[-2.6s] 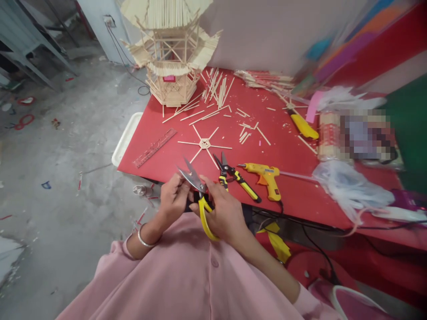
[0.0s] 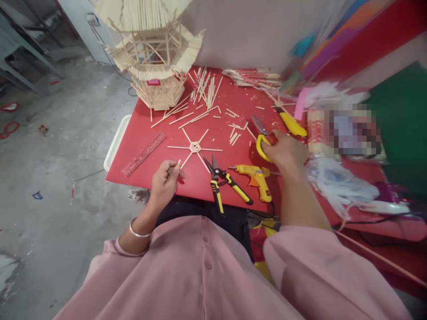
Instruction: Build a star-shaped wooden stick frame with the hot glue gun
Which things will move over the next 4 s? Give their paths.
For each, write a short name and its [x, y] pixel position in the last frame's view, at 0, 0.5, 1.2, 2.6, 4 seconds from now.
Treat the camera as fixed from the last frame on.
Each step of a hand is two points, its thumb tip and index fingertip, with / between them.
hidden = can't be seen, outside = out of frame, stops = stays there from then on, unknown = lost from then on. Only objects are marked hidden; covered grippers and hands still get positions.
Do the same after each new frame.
star-shaped wooden stick frame: [195, 147] [195, 147] [195, 147] [197, 148] [206, 145]
short wooden stick piece: [178, 164] [184, 146] [188, 147] hidden [197, 151]
left hand: [179, 164]/[179, 170] [181, 149]/[183, 152] [186, 148]/[186, 151] [189, 149]/[187, 150] [202, 150]/[205, 149]
right hand: [260, 140]/[273, 134] [213, 198]/[227, 177] [220, 196]/[230, 175] [219, 196]/[231, 176] [220, 184]/[229, 164]

